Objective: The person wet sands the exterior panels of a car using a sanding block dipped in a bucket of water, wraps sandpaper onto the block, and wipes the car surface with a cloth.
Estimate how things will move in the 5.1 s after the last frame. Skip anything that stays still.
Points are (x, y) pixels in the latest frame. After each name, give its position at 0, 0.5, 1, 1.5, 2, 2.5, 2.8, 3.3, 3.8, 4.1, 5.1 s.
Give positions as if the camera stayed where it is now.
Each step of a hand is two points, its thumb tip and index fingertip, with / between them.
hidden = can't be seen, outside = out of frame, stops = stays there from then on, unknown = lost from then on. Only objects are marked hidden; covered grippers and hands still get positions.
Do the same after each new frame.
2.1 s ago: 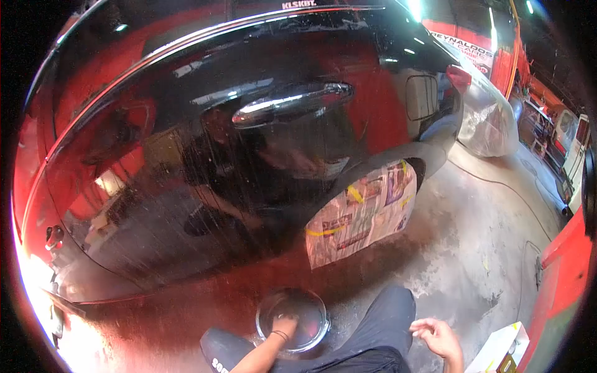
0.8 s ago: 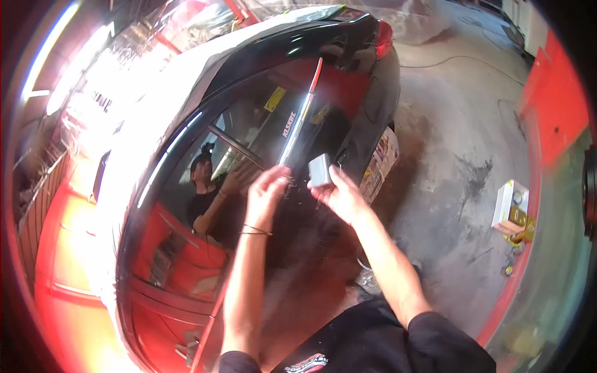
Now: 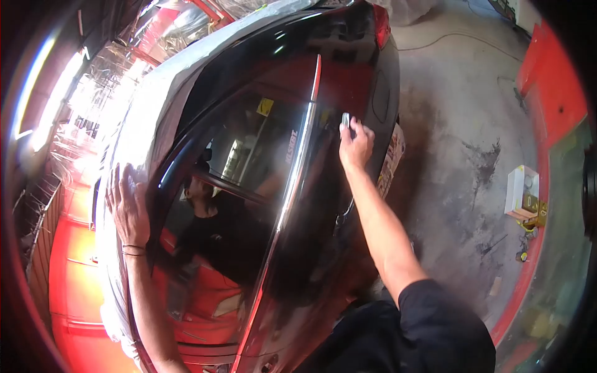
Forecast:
blue and red sanding block: (347, 122) (349, 114) (343, 133) (350, 136) (331, 171) (346, 160) (334, 160) (330, 147) (323, 121) (324, 112) (317, 149)
gray sandpaper with yellow backing: (345, 120) (347, 112) (341, 132) (348, 135) (329, 171) (344, 161) (331, 161) (328, 145) (321, 118) (321, 109) (314, 148)
right hand: (341, 127)/(352, 121) (343, 121)/(354, 117) (340, 139)/(346, 131) (345, 143)/(352, 134) (329, 186)/(331, 172) (344, 174)/(349, 160) (328, 172)/(333, 159) (325, 154)/(336, 143) (314, 125)/(326, 120) (316, 114)/(327, 109) (312, 159)/(318, 146)

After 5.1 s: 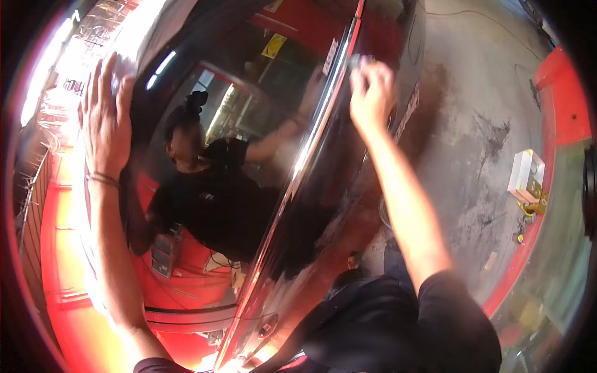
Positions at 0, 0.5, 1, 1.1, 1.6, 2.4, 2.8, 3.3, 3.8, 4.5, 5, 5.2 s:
blue and red sanding block: (360, 65) (303, 202) (295, 240) (316, 178) (317, 184) (295, 232) (283, 276) (294, 254) (311, 205) (297, 256) (315, 220) (283, 248)
gray sandpaper with yellow backing: (357, 63) (303, 199) (295, 237) (316, 176) (316, 184) (295, 229) (284, 270) (293, 248) (309, 198) (295, 252) (315, 218) (284, 246)
right hand: (354, 75)/(362, 62) (296, 215)/(297, 203) (288, 248)/(286, 243) (310, 192)/(315, 180) (311, 198)/(314, 188) (287, 244)/(287, 236) (273, 276)/(271, 272) (295, 260)/(281, 255) (308, 216)/(298, 206) (291, 261)/(287, 257) (305, 232)/(312, 222) (279, 258)/(277, 253)

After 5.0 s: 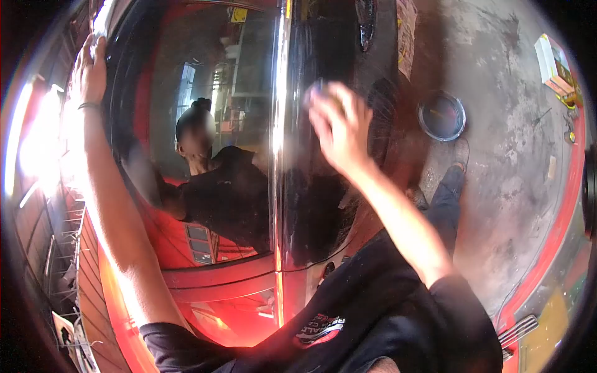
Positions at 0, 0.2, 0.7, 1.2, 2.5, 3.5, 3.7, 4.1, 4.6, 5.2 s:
blue and red sanding block: (318, 93) (295, 146) (303, 183) (306, 172) outside outside outside outside outside outside
gray sandpaper with yellow backing: (317, 90) (295, 143) (296, 176) (304, 166) outside outside outside outside outside outside
left hand: (100, 39)/(88, 33) (100, 41)/(89, 34) (100, 40)/(89, 34) (98, 39)/(86, 32) (101, 43)/(90, 36) (97, 48)/(85, 45) (97, 52)/(84, 49) (98, 51)/(83, 49) (100, 45)/(83, 47) (101, 46)/(85, 47)
right hand: (313, 115)/(314, 96) (295, 162)/(287, 152) (302, 195)/(293, 190) (307, 180)/(299, 174) (317, 10)/(294, 3) outside outside outside outside outside

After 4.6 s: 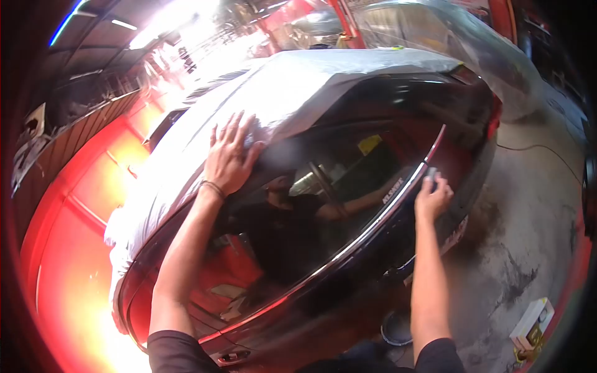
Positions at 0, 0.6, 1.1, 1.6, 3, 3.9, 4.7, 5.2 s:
blue and red sanding block: (433, 176) (407, 205) (431, 188) (432, 186) (425, 186) (433, 202) (404, 226) (406, 220)
gray sandpaper with yellow backing: (432, 173) (405, 204) (429, 187) (431, 185) (423, 184) (431, 201) (403, 225) (406, 217)
right hand: (428, 179)/(436, 177) (403, 210)/(413, 201) (426, 197)/(433, 187) (428, 195)/(433, 184) (416, 194)/(423, 183) (425, 210)/(434, 202) (395, 235)/(405, 226) (397, 222)/(408, 223)

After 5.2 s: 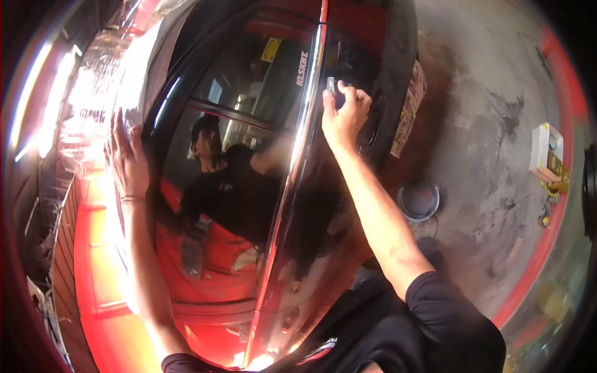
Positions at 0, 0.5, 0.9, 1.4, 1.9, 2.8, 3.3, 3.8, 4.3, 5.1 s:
blue and red sanding block: (334, 89) (323, 114) (297, 167) (314, 186) (347, 268) (393, 261) (436, 219) (441, 241) (421, 251) (419, 238)
gray sandpaper with yellow backing: (331, 86) (320, 112) (296, 161) (313, 189) (344, 271) (372, 274) (387, 259) (418, 234) (417, 237) (424, 231)
left hand: (133, 129)/(119, 109) (138, 128)/(122, 107) (136, 127)/(119, 108) (129, 132)/(108, 119) (348, 285)/(343, 261) (361, 276)/(367, 265) (379, 256)/(388, 245) (407, 244)/(415, 227) (402, 253)/(413, 222) (409, 247)/(413, 227)
right hand: (325, 96)/(338, 90) (317, 118)/(329, 111) (303, 175)/(292, 164) (313, 196)/(315, 179) (351, 275)/(355, 261) (399, 258)/(389, 253) (444, 220)/(433, 208) (457, 242)/(442, 229) (415, 264)/(424, 242) (413, 254)/(420, 237)

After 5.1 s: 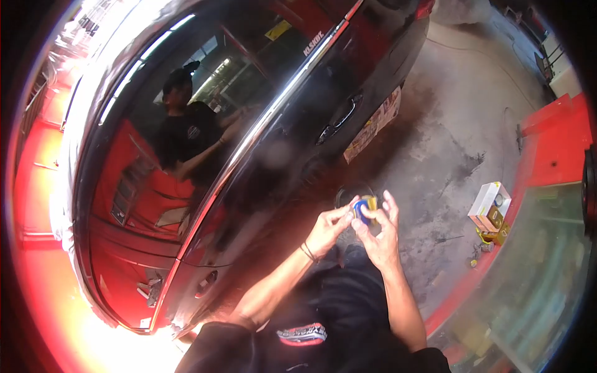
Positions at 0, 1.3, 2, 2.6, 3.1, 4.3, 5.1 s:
blue and red sanding block: (364, 211) (352, 133) (313, 92) (261, 153) (264, 140) (250, 176) (301, 94)
gray sandpaper with yellow backing: (369, 205) (355, 130) (318, 91) (264, 150) (267, 137) (254, 176) (304, 91)
left hand: (353, 216)/(358, 203) (264, 161)/(272, 149) (177, 17)/outside (179, 15)/outside (179, 12)/outside (178, 14)/outside (178, 15)/outside
right hand: (357, 221)/(366, 208) (343, 132)/(355, 125) (303, 95)/(313, 90) (253, 162)/(256, 152) (261, 151)/(259, 140) (248, 183)/(247, 173) (298, 106)/(300, 91)

